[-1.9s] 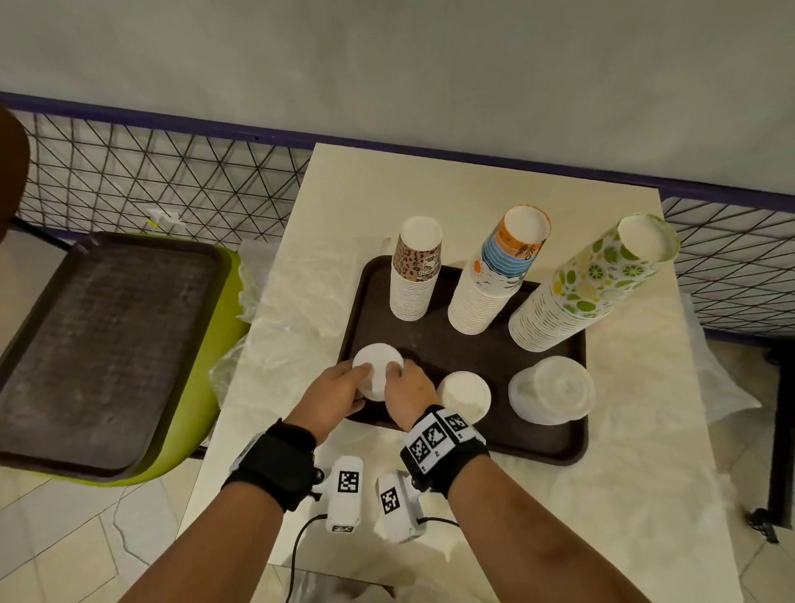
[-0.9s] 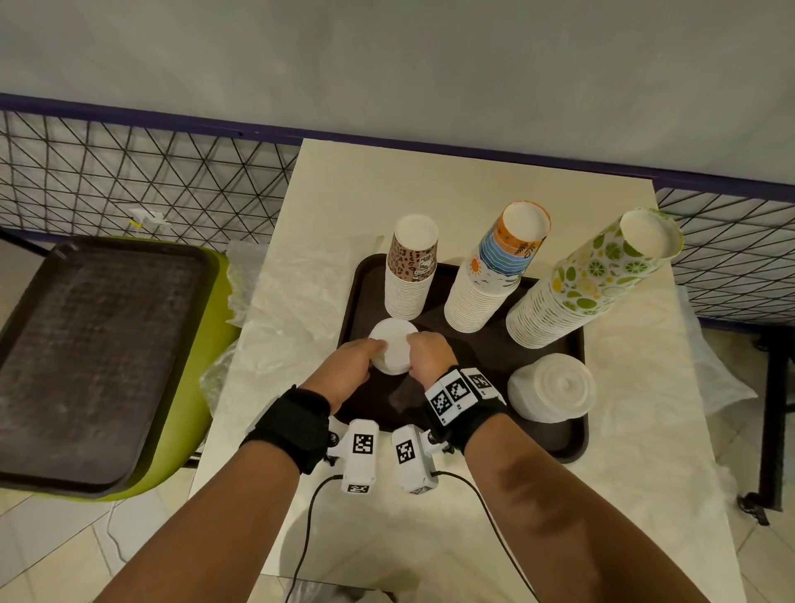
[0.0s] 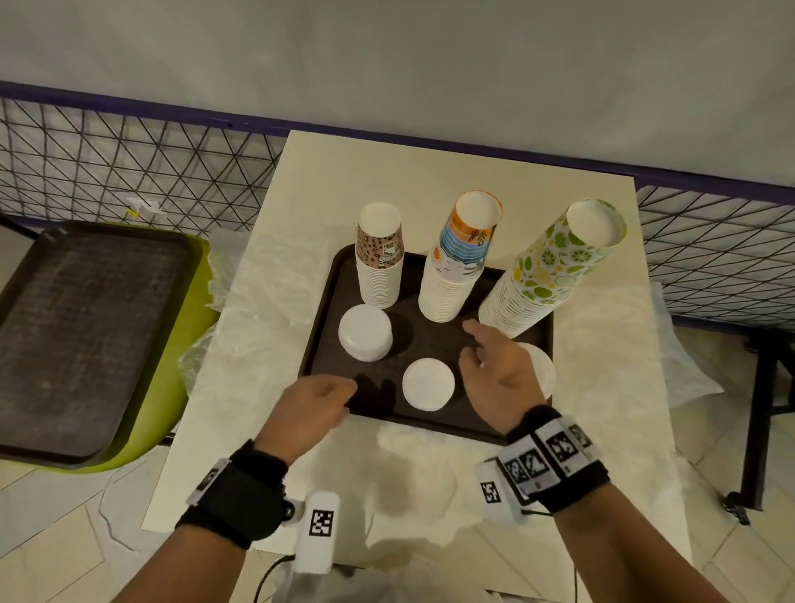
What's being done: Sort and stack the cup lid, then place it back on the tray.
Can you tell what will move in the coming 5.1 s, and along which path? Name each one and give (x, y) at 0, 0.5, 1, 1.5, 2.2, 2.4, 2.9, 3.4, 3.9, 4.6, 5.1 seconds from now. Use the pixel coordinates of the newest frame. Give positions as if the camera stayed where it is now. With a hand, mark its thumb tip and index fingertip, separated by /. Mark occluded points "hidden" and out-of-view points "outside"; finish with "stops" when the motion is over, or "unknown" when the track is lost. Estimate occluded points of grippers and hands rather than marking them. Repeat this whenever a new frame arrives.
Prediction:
short stack of white cup lids: (429, 384) (428, 383) (429, 351) stops
stack of large white cup lids: (538, 370) (538, 370) (538, 370) (538, 370) (538, 370) (523, 378) (519, 373) (514, 367) (514, 366) (525, 368) (534, 372)
left hand: (352, 384)/(361, 387) (421, 386)/(416, 386) (421, 356)/(425, 376) (423, 353)/(428, 370) (470, 404)/(457, 391) (510, 388)/(474, 367) (514, 374)/(508, 388) (517, 371)/(502, 384) (511, 369)/(502, 380) (500, 368)/(505, 382) (499, 424)/(490, 406)
right hand: (467, 349)/(465, 323) (446, 381)/(451, 367) (448, 345)/(450, 337) (451, 342)/(458, 328) (588, 387)/(585, 356) (568, 380)/(571, 353) (543, 366)/(537, 357) (532, 359)/(525, 350) (531, 357)/(524, 347) (550, 356)/(554, 339) (630, 376)/(642, 347)

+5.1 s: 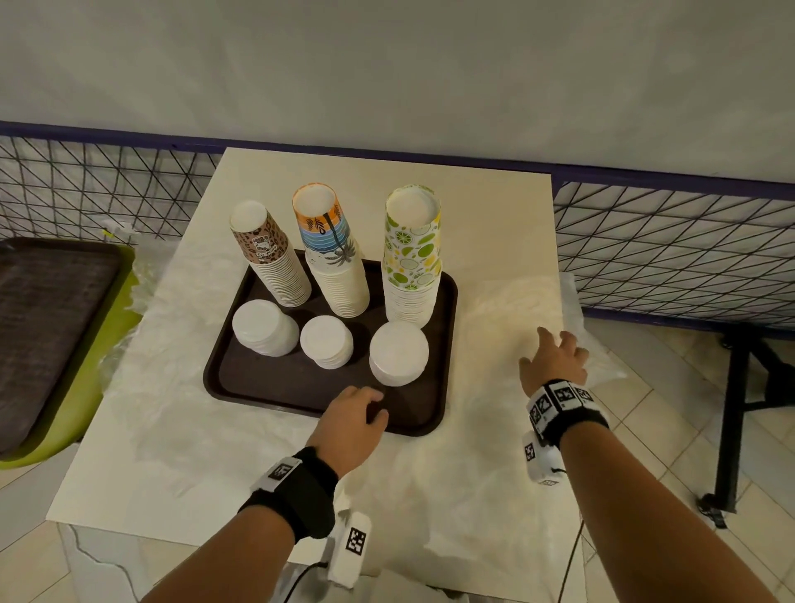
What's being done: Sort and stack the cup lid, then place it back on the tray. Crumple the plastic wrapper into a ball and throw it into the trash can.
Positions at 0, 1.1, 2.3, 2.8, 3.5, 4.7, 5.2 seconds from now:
large clear plastic wrapper: (528, 333) (464, 367) (412, 415) (460, 429) (326, 395) (208, 448) (143, 407)
left hand: (385, 409)/(383, 394) (484, 382)/(474, 361) (415, 410)/(413, 394) (482, 480)/(476, 416) (341, 422)/(341, 397) (109, 466)/(144, 434) (108, 426)/(101, 398)
right hand: (526, 362)/(540, 334) (486, 408)/(480, 372) (537, 447)/(526, 443) (508, 422)/(489, 403) (342, 436)/(339, 402) (257, 416)/(242, 413) (85, 448)/(102, 405)

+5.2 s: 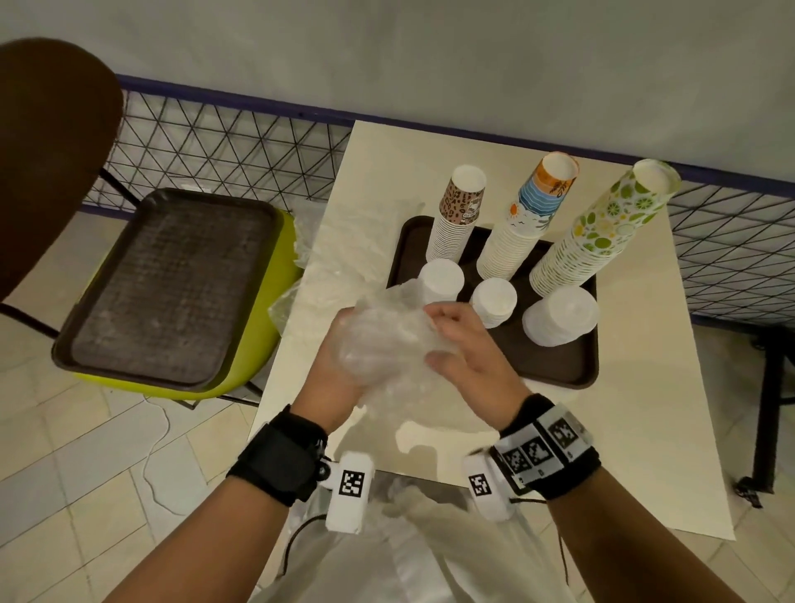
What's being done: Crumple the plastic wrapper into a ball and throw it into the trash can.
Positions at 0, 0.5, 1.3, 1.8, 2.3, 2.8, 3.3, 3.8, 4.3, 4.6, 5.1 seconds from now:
large clear plastic wrapper: (388, 339) (369, 327) (417, 339) (425, 340) (400, 302) (385, 340) (417, 355) (435, 374) (432, 348) (443, 323) (588, 337)
clear plastic sleeve: (342, 239) (342, 239) (342, 239) (378, 221) (378, 240) hidden hidden hidden hidden hidden hidden
clear plastic sleeve: (308, 305) (308, 305) (308, 305) (308, 305) (308, 305) (308, 305) (308, 305) (355, 327) (379, 339) hidden hidden
left hand: (392, 347)/(393, 322) (384, 336)/(385, 331) (361, 250)/(351, 210) (349, 215)/(344, 221) (395, 336)/(381, 297) (387, 367)/(382, 348) (371, 321)/(356, 283) (341, 339)/(341, 332) (376, 354)/(374, 348) (457, 377)/(457, 287) (589, 349)/(589, 305)
right hand: (422, 355)/(410, 325) (377, 360)/(386, 283) (442, 341)/(427, 321) (452, 339)/(436, 321) (423, 317)/(415, 287) (373, 379)/(386, 285) (428, 351)/(432, 333) (452, 367)/(453, 357) (452, 342)/(458, 326) unknown

